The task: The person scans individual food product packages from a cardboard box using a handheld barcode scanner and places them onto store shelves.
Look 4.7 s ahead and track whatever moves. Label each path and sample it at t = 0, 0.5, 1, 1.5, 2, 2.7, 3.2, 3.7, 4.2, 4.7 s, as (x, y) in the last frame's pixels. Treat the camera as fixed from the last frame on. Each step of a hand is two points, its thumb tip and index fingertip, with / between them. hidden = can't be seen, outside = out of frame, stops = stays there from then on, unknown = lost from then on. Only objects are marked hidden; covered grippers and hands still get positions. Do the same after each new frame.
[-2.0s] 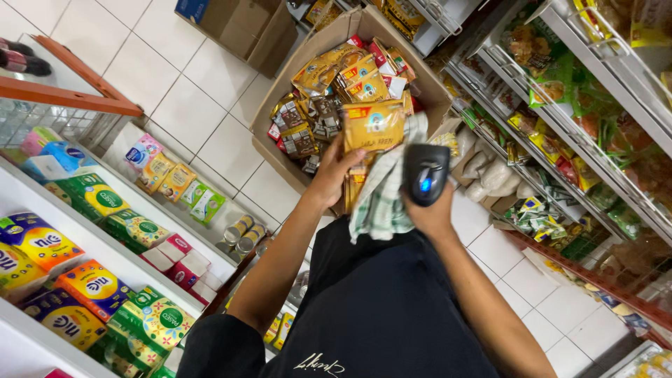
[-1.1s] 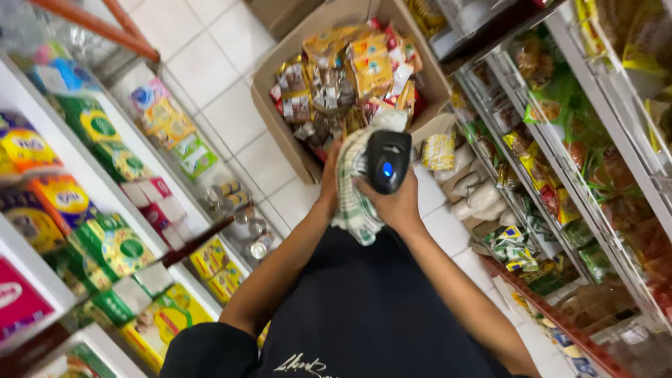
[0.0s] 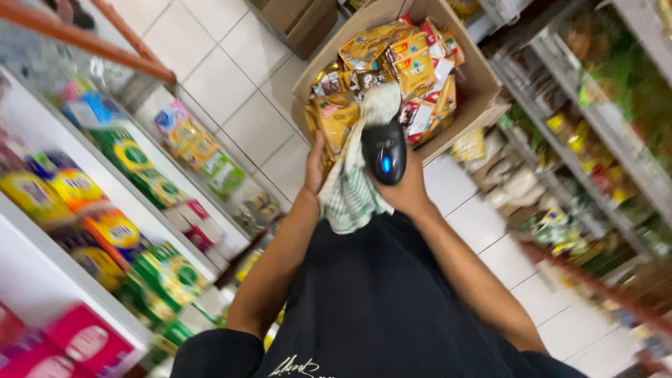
black handheld barcode scanner: (384, 152) (363, 183) (352, 180) (367, 165) (395, 156) (401, 161) (367, 118) (335, 6) outside hidden
green and white checked cloth: (354, 178) (340, 178) (326, 175) (331, 181) (360, 136) (372, 141) (380, 144) stops
bundle of yellow coffee sachets: (333, 126) (331, 125) (316, 119) (331, 108) (310, 91) (350, 130) (330, 31) outside hidden hidden
left hand: (318, 134)/(349, 128) (312, 118)/(346, 126) (307, 114)/(325, 110) (317, 112)/(336, 110) (293, 66)/(312, 69) (306, 138)/(322, 128) (261, 46)/(302, 9) outside unknown
right hand: (363, 174)/(375, 149) (349, 194)/(364, 161) (341, 192)/(352, 161) (341, 184)/(359, 162) (376, 152)/(403, 150) (357, 157)/(385, 135) (323, 99)/(367, 90) outside outside unknown

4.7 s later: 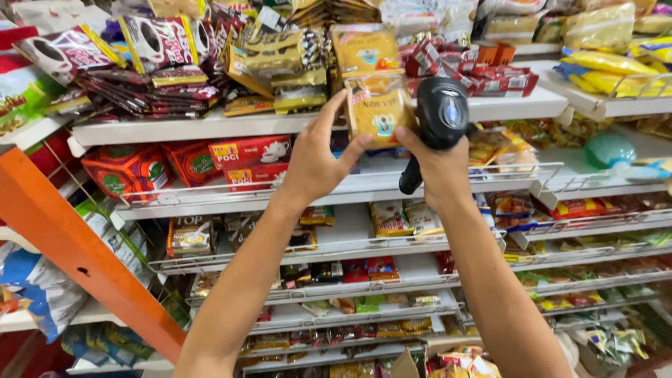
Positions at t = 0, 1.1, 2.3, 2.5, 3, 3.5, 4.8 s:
black handheld barcode scanner: (440, 113) (389, 73) outside outside outside (645, 355) (645, 355)
bundle of yellow coffee sachets: (373, 86) (360, 60) hidden hidden hidden hidden hidden
bundle of yellow coffee sachets: (454, 342) (454, 342) (454, 342) (454, 342) (454, 342) (442, 340) (418, 364)
left hand: (371, 137)/(345, 88) (345, 114)/(347, 95) outside/(490, 377) outside/(489, 377) outside/(501, 368) (479, 357)/(469, 324) (440, 355)/(464, 358)
right hand: (399, 134)/(413, 114) (385, 95)/(401, 62) outside outside outside outside outside

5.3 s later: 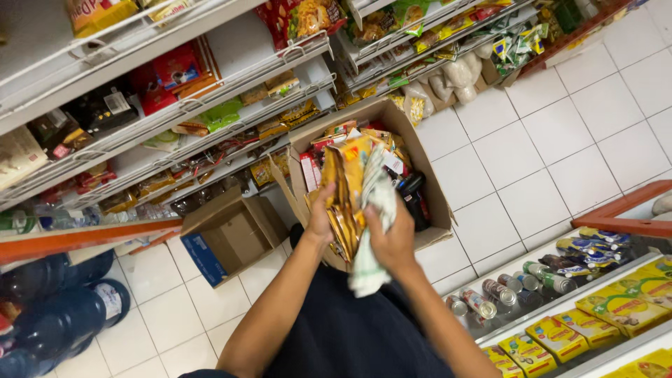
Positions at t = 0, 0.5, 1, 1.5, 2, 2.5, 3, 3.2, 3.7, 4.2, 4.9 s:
green and white checked cloth: (375, 218) (388, 208) (392, 215) (395, 210) (374, 212) (415, 175) (375, 185) (384, 178) (403, 203) (382, 204) (337, 235)
bundle of yellow coffee sachets: (344, 194) (356, 204) (363, 200) (366, 192) (360, 164) (350, 183) (348, 150) (357, 156) (358, 175) (327, 167) (283, 151)
left hand: (332, 183)/(351, 181) (331, 186)/(349, 177) (350, 194)/(362, 183) (342, 171)/(376, 177) (337, 164)/(364, 165) (347, 183)/(368, 178) (329, 155)/(356, 151) (346, 168)/(370, 168) (335, 166)/(362, 162) (305, 160)/(325, 152) (255, 162)/(259, 144)
right hand: (369, 207)/(378, 179) (387, 184)/(387, 171) (398, 199)/(401, 183) (403, 191)/(419, 162) (383, 206)/(387, 191) (428, 161)/(453, 140) (367, 200)/(383, 175) (396, 164)/(408, 138) (403, 198)/(407, 180) (383, 194)/(386, 178) (309, 206)/(318, 157)

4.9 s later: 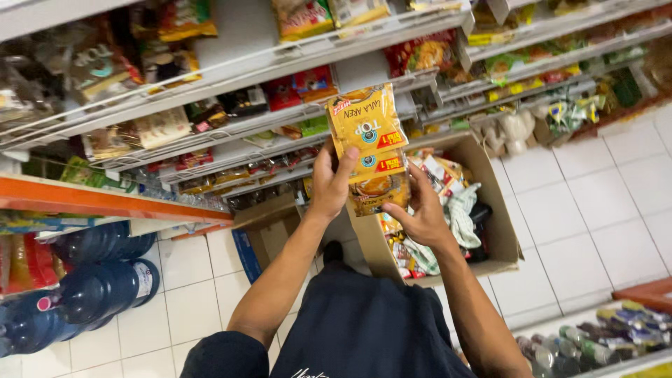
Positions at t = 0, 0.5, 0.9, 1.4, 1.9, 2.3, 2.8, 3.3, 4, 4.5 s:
green and white checked cloth: (446, 223) (446, 223) (446, 223) (446, 223) (446, 223) (446, 223) (446, 223) (446, 223) (485, 138) (534, 132)
bundle of yellow coffee sachets: (370, 150) (286, 26) outside outside outside outside hidden hidden hidden hidden
long strip of yellow coffee sachets: hidden hidden hidden hidden hidden hidden hidden (394, 175) (394, 175) (409, 167)
left hand: (350, 152)/(352, 139) (280, 116)/(218, 25) outside outside outside outside outside (391, 176)/(400, 161) (425, 177)/(430, 151) (421, 173)/(428, 131)
right hand: (384, 206)/(403, 162) (316, 125)/(350, 63) outside outside outside outside outside (429, 180)/(433, 175) (442, 191)/(468, 163) (524, 187)/(530, 177)

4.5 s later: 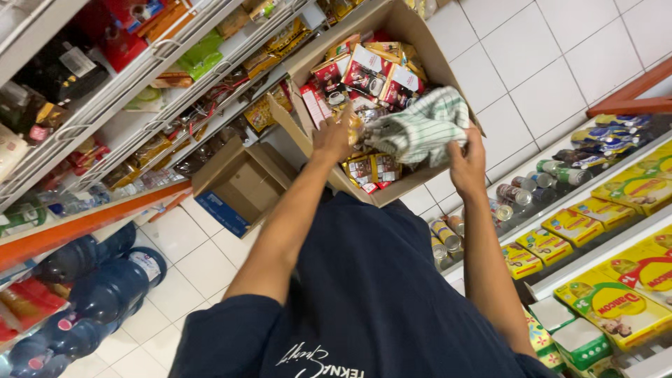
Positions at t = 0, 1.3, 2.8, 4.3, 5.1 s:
green and white checked cloth: (422, 128) (422, 159) (422, 159) (422, 159) (418, 146)
long strip of yellow coffee sachets: (350, 124) (331, 135) (379, 158) (339, 147) (353, 138)
left hand: (350, 149)/(345, 101) (320, 153)/(303, 117) (348, 182)/(370, 160) (319, 130)/(331, 120) (339, 145)/(353, 139)
right hand: (450, 145)/(454, 133) (368, 141)/(363, 120) (424, 99)/(421, 84) (370, 144)/(389, 126) (435, 142)/(433, 135)

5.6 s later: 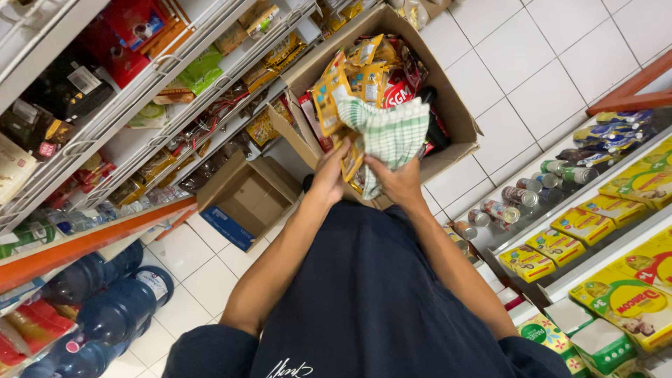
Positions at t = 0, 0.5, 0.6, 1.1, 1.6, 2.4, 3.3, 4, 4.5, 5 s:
black handheld barcode scanner: (432, 113) (432, 113) (432, 113) (432, 113) (409, 91) (419, 98) (365, 163) (406, 140) (404, 124) (385, 140)
green and white checked cloth: (387, 134) (368, 115) (367, 122) (382, 113) stops
long strip of yellow coffee sachets: (338, 110) (338, 79) (341, 75) (338, 95) (344, 107) (353, 104) (352, 97) (353, 108) (360, 113) (352, 88)
left hand: (343, 139)/(352, 138) (336, 118)/(336, 101) (335, 123)/(332, 102) (341, 134)/(329, 104) (348, 128)/(342, 106) (363, 123)/(371, 118) (354, 124)/(362, 108) (359, 136)/(372, 139) (362, 150)/(371, 143) (350, 115)/(349, 96)
right hand: (367, 158)/(376, 141) (362, 161)/(364, 136) (367, 163)/(359, 141) (393, 122)/(396, 114) (399, 124)/(419, 101) (393, 131)/(405, 114) (369, 185)/(378, 175) (397, 153)/(403, 147) (389, 147)/(399, 136) (384, 162)/(397, 149)

